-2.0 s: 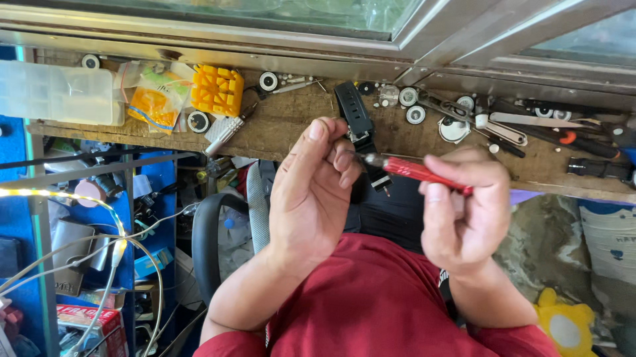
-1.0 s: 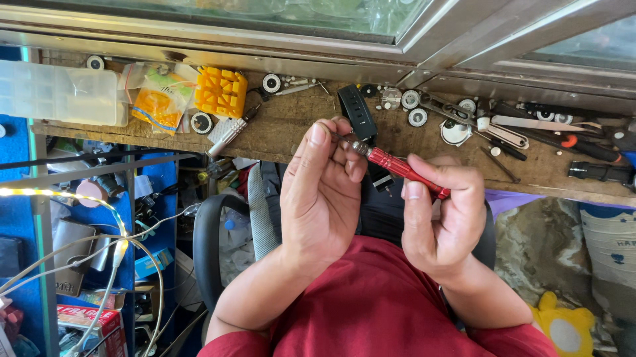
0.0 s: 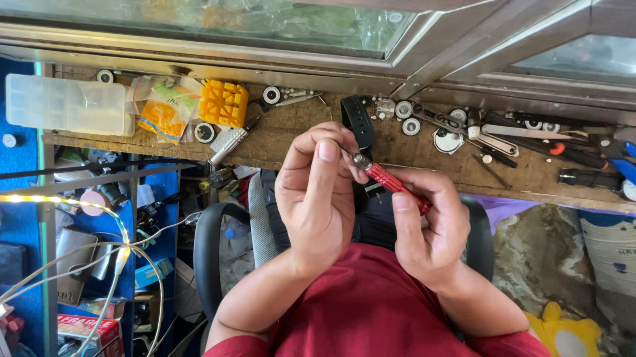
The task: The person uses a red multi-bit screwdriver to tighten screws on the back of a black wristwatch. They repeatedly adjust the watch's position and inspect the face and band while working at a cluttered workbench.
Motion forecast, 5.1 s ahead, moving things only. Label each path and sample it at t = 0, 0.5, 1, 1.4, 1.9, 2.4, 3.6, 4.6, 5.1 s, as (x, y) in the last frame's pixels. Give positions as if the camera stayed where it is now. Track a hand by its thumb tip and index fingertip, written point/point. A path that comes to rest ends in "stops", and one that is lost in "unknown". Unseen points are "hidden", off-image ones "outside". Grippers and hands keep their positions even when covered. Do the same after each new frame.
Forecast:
red screwdriver: (386, 178) (392, 177) (398, 173) (441, 169) (445, 168) (433, 164) (435, 144) (426, 146) (423, 146)
black wristwatch: (359, 137) (359, 137) (359, 137) (359, 137) (351, 143) (349, 143) (346, 138) stops
left hand: (325, 148)/(340, 146) (342, 151)/(353, 147) (337, 153)/(342, 141) (346, 155)/(339, 154) (370, 174)/(348, 133) (371, 179)/(348, 134) (372, 177)/(347, 144) stops
right hand: (404, 195)/(401, 174) (413, 194)/(405, 175) (420, 190)/(411, 174) (458, 187)/(449, 170) (458, 179)/(455, 167) (443, 168)/(441, 158) (440, 146)/(446, 139) (428, 146)/(435, 139) (427, 144)/(432, 139)

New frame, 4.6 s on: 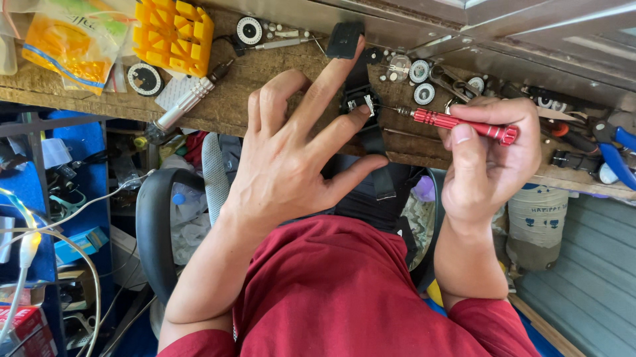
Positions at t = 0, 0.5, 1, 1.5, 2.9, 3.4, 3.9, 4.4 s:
red screwdriver: (455, 123) (453, 123) (454, 122) (454, 123) (452, 122) (451, 119) (450, 102) (447, 96)
right hand: (463, 124)/(464, 115) (462, 122)/(462, 115) (463, 125)/(463, 115) (463, 122)/(464, 115) (461, 121)/(463, 116) (454, 113)/(452, 110) (446, 93)/(441, 95) (440, 92)/(432, 96)

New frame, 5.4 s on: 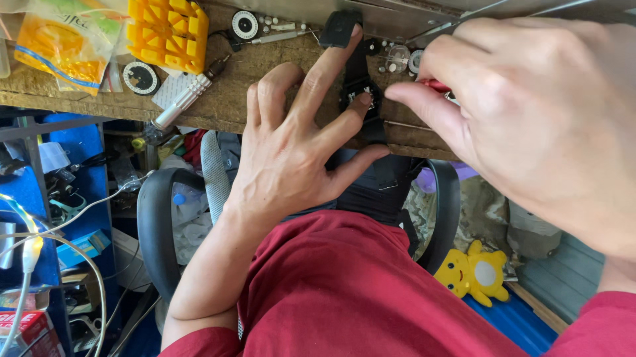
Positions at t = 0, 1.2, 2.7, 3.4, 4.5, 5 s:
red screwdriver: (435, 86) (426, 84) (430, 84) (435, 93) (363, 103) (362, 103)
black wristwatch: (360, 98) (363, 97) (365, 95) (353, 113) stops
left hand: (387, 146)/(363, 106) (391, 144)/(366, 106) (394, 144)/(369, 103) (385, 160)/(308, 70) (347, 157)/(252, 78) (332, 142)/(266, 74)
right hand: (390, 88)/(455, 99) (387, 93)/(459, 92) (395, 93)/(443, 82) (427, 85)/(421, 76) (353, 103)/(352, 92) (353, 105)/(353, 91)

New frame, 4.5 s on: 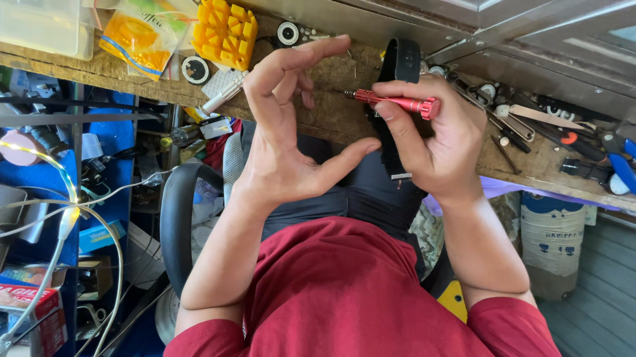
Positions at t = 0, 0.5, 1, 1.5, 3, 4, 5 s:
left hand: (376, 142)/(308, 63) (363, 130)/(318, 63) (348, 115)/(319, 56) (319, 91)/(324, 72) (318, 91)/(339, 80) stops
right hand: (383, 101)/(383, 92) (383, 103)/(383, 91) (389, 97)/(390, 88) (393, 95)/(396, 88) stops

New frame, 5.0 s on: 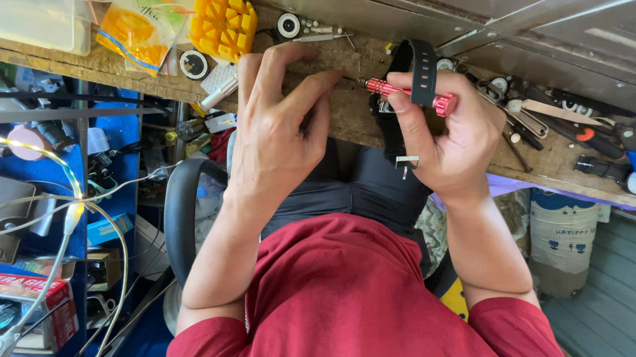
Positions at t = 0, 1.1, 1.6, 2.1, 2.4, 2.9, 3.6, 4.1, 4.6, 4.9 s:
red screwdriver: (401, 93) (401, 90) (404, 90) (449, 108) (475, 124) (472, 120) (458, 119) stops
left hand: (321, 87)/(341, 74) (322, 83)/(342, 71) (325, 81)/(337, 69) (334, 90)/(341, 73) (370, 108)/(378, 81) (377, 118)/(386, 86) (378, 115)/(383, 86) stops
right hand: (398, 92)/(402, 81) (399, 89)/(403, 79) (401, 91)/(405, 80) (447, 104)/(449, 97) (473, 115)/(470, 111) (464, 112)/(458, 107) (457, 113)/(458, 107) stops

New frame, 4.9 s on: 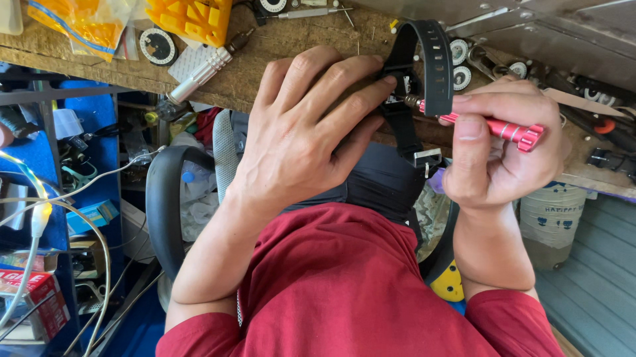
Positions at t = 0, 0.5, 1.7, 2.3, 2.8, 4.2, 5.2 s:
red screwdriver: (471, 120) (471, 123) (474, 121) (473, 120) (475, 118) (479, 116) (517, 115)
left hand: (380, 109)/(390, 82) (383, 110)/(391, 85) (386, 110)/(389, 76) (385, 108)/(389, 75) (387, 110)/(388, 76) (392, 111)/(395, 73) (406, 104)/(401, 71)
right hand: (472, 117)/(471, 105) (470, 119)/(470, 106) (478, 115)/(473, 104) (474, 117)/(473, 104) (476, 115)/(473, 100) (447, 100)/(445, 96) (531, 111)/(513, 99)

